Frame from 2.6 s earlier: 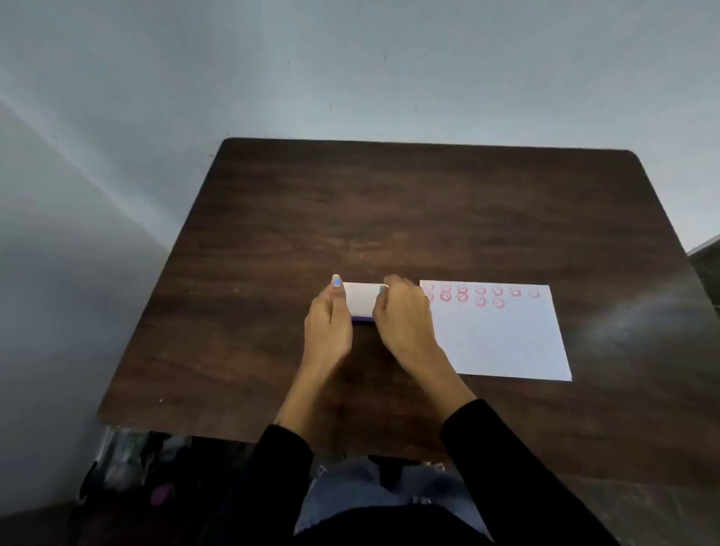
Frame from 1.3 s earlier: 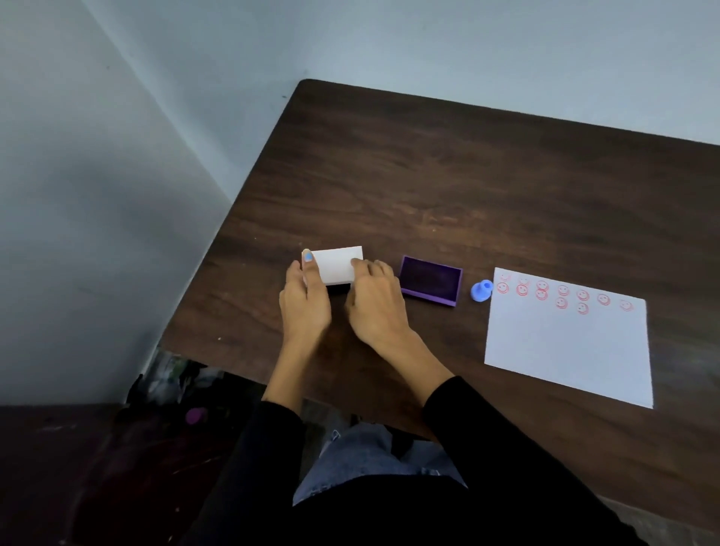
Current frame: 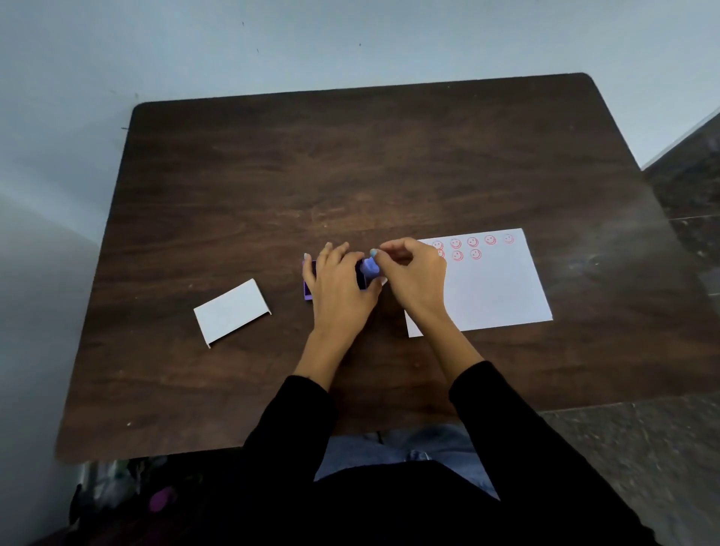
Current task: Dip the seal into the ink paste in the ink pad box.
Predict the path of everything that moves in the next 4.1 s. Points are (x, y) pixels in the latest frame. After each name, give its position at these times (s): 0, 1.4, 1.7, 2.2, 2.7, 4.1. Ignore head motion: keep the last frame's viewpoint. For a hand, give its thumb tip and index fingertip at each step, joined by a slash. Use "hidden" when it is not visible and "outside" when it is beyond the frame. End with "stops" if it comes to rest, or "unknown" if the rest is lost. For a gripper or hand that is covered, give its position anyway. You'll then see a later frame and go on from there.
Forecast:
small blue seal stamp: (370, 267) (380, 256) (375, 257) (383, 260) (412, 224) (328, 270)
round blue stamp cap: (368, 272) (376, 266) (372, 266) (376, 272) (398, 304) (392, 304)
left hand: (378, 274)/(361, 252) (379, 269)/(369, 262) (377, 271)/(366, 262) (383, 273)/(370, 262) (399, 311)/(387, 285) (347, 295)/(293, 260)
right hand: (377, 250)/(378, 249) (377, 251)/(380, 245) (378, 256)/(376, 235) (386, 258)/(374, 240) (413, 227)/(406, 218) (333, 272)/(325, 252)

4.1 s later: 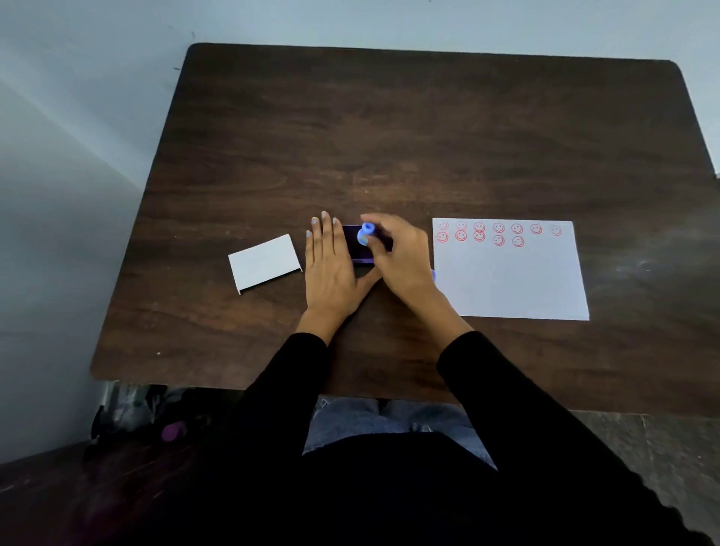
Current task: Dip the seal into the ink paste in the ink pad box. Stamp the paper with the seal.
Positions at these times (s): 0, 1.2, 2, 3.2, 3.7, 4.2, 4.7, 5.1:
small blue seal stamp: (367, 233) (364, 240) (364, 237) (362, 238) (365, 236) (435, 194) (542, 216) (538, 235)
left hand: (380, 263)/(331, 220) (374, 260)/(331, 219) (368, 257)/(331, 218) (367, 258)/(330, 218) (372, 259)/(330, 217) (425, 272)/(403, 240) (441, 277)/(427, 239) (453, 290)/(435, 228)
right hand: (371, 236)/(365, 215) (366, 244)/(361, 228) (367, 241)/(363, 228) (368, 243)/(362, 232) (366, 241)/(365, 234) (432, 192)/(439, 189) (548, 211)/(542, 212) (546, 232)/(527, 235)

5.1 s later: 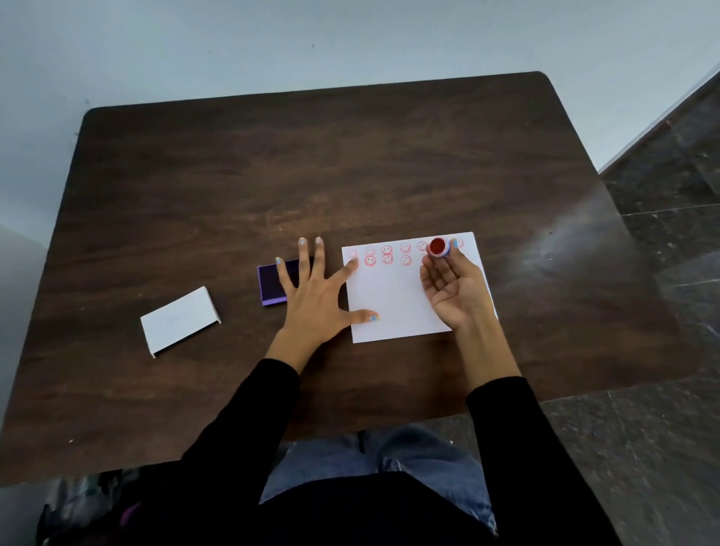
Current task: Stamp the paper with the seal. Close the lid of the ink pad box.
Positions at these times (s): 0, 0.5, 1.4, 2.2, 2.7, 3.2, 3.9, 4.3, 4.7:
small blue seal stamp: (440, 247) (456, 244) (445, 254) (444, 254) (445, 253) (446, 254) (493, 228) (529, 219) (539, 220)
left hand: (375, 312)/(351, 254) (373, 310)/(349, 248) (374, 308)/(347, 249) (374, 308)/(348, 248) (373, 308)/(349, 247) (373, 308)/(348, 247) (377, 307)/(351, 248) (333, 316)/(314, 292) (333, 318)/(312, 275)
right hand: (445, 242)/(431, 248) (463, 240)/(457, 240) (437, 256)/(449, 242) (432, 251)/(447, 245) (434, 252)/(446, 242) (434, 250)/(449, 241) (489, 223)/(489, 230) (528, 210)/(532, 220) (539, 209)/(541, 221)

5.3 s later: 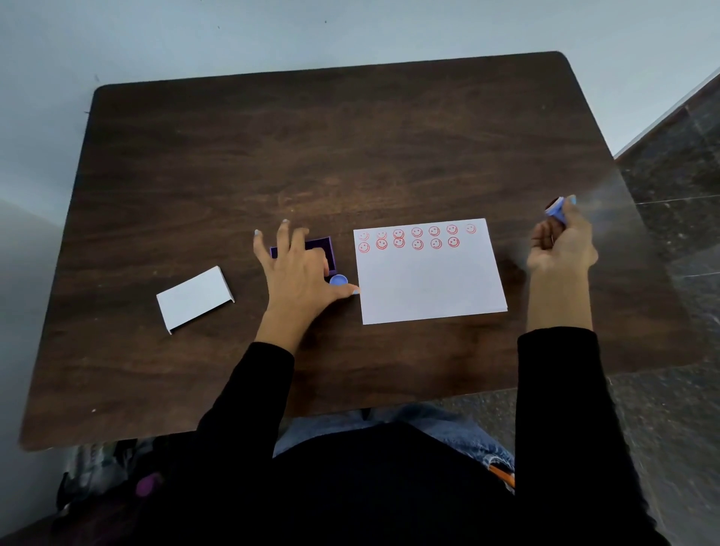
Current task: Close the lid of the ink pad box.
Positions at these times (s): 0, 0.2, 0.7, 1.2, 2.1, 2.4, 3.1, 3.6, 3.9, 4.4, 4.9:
white ink pad lid: (195, 298) (195, 298) (195, 298) (195, 298) (195, 298) (195, 298) (195, 298) (195, 298) (195, 296) (252, 252) (290, 259)
small blue seal stamp: (558, 209) (544, 206) (409, 190) (344, 233) (345, 238) (349, 238) (342, 251) stops
round blue stamp cap: (339, 281) (338, 280) (333, 254) (333, 244) (339, 244) (346, 246) (342, 258) stops
left hand: (355, 285)/(321, 273) (354, 281)/(316, 273) (342, 255)/(329, 244) (342, 247)/(329, 229) (346, 250)/(334, 232) (329, 288)/(300, 230) (303, 285)/(288, 235) (171, 256)/(152, 258) (176, 310)/(158, 305) (228, 281)/(208, 258) (264, 279)/(253, 255)
right hand: (560, 199)/(555, 210) (549, 194)/(542, 207) (407, 184)/(403, 183) (339, 228)/(345, 224) (339, 240)/(344, 230) (343, 243)/(345, 228) (341, 255)/(337, 239) (263, 235)/(267, 206) (219, 315)/(216, 270) (273, 271)/(276, 235) (308, 276)/(319, 249)

